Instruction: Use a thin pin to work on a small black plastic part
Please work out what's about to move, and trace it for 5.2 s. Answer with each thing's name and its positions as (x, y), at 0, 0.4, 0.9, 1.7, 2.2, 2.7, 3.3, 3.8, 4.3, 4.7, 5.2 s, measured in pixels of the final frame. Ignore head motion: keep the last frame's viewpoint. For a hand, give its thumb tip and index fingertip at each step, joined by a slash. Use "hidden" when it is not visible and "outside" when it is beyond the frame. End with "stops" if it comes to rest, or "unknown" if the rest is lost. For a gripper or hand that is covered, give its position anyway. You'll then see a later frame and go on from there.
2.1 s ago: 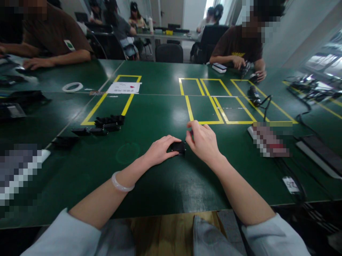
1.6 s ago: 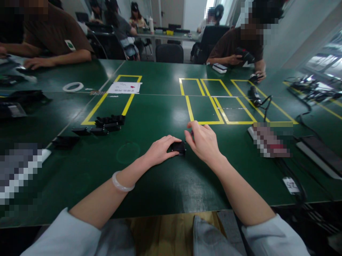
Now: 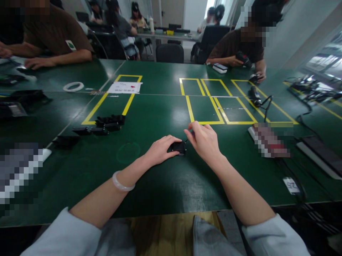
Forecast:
right hand: (187, 130)/(189, 131) (188, 131)/(188, 129) (188, 131)/(188, 130) (189, 131)/(187, 130) (186, 130)/(187, 129) (186, 127)/(187, 128) (185, 123)/(190, 125) (185, 123)/(187, 124) (185, 125)/(185, 125) (180, 127)/(183, 126) (182, 125)/(186, 127)

